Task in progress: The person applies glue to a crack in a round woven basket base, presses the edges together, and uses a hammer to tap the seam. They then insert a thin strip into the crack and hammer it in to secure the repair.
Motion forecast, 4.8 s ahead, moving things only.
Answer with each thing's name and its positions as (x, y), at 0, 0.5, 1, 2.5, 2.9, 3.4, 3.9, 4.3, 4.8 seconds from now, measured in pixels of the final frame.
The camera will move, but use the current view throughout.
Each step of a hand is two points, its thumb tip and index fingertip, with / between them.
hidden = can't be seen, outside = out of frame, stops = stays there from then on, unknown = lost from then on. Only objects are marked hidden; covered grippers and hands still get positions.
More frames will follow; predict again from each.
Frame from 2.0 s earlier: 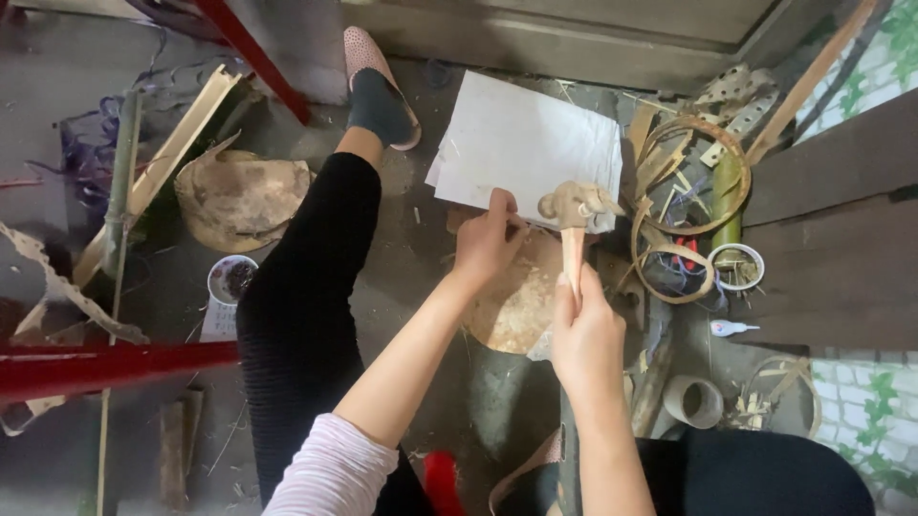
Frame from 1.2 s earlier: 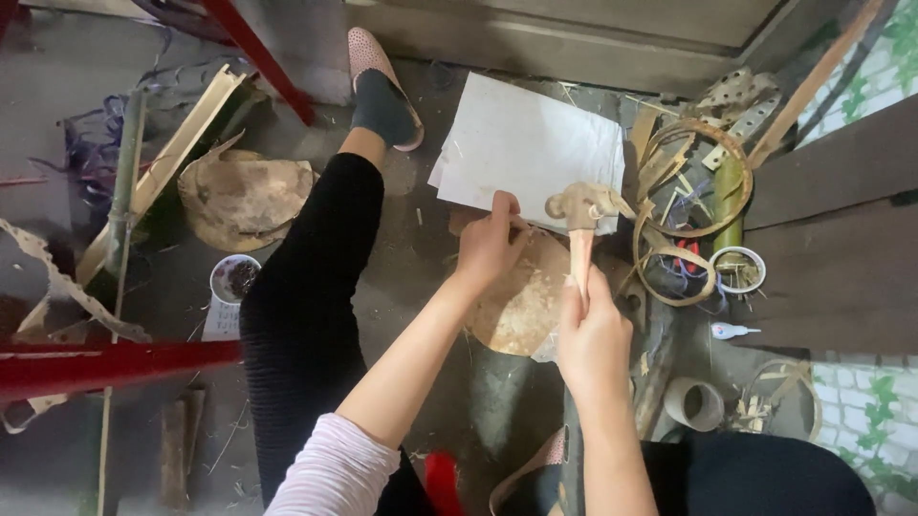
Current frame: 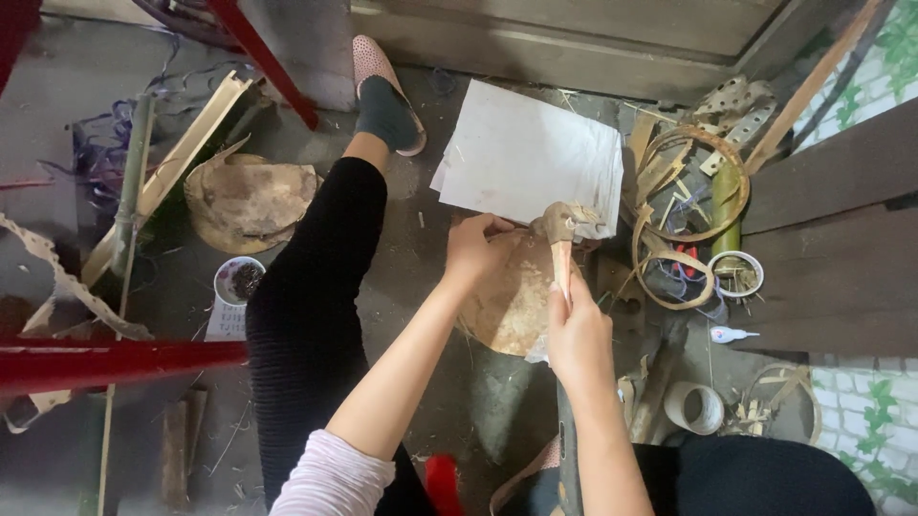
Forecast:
claw hammer with wooden handle and grey grip: (562, 292) (561, 291) (577, 291) (579, 292) (565, 300) (561, 305) (568, 314) (567, 315) (569, 322)
right hand: (555, 288)/(563, 275) (549, 288)/(558, 275) (566, 298)/(580, 278) (570, 297)/(578, 278) (555, 291)/(563, 276) (553, 291)/(558, 281) (567, 299)/(558, 291) (566, 294)/(553, 286) (580, 289)/(558, 284)

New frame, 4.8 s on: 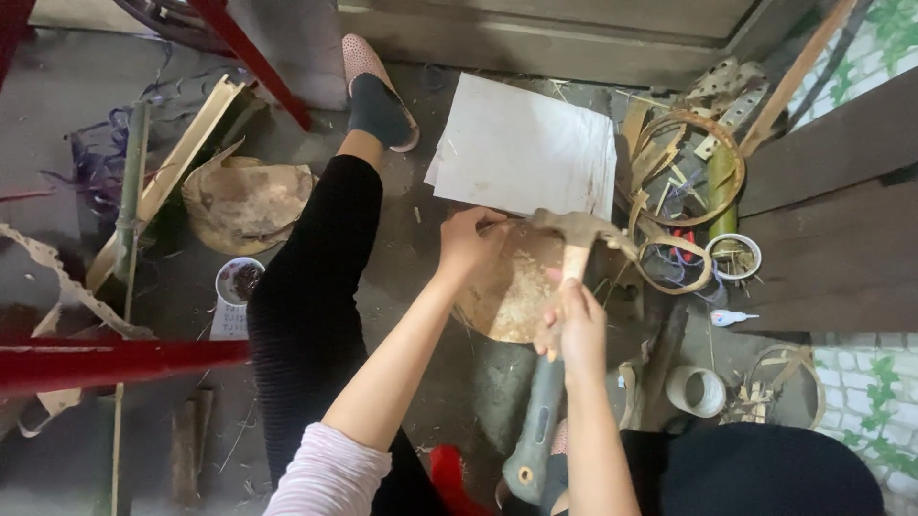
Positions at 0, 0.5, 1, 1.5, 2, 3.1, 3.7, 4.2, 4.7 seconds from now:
claw hammer with wooden handle and grey grip: (564, 312) (577, 309) (565, 312) (554, 309) (566, 307) (578, 285) (581, 286) (559, 288) (632, 291)
right hand: (574, 280)/(552, 275) (589, 281)/(570, 270) (569, 284)/(552, 276) (551, 282)/(536, 284) (568, 284)/(555, 277) (567, 284)/(576, 260) (565, 283)/(573, 266) (547, 285)/(553, 264) (618, 278)/(621, 261)

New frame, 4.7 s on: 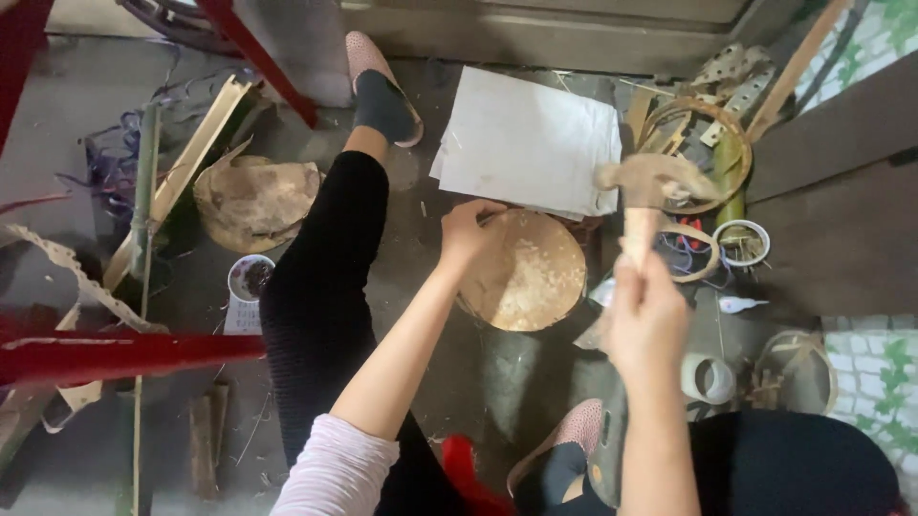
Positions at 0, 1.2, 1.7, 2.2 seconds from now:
left hand: (498, 218)/(504, 208) (557, 397)/(538, 363) (586, 491)/(565, 436) (545, 461)/(503, 398)
right hand: (618, 266)/(621, 249) outside unknown

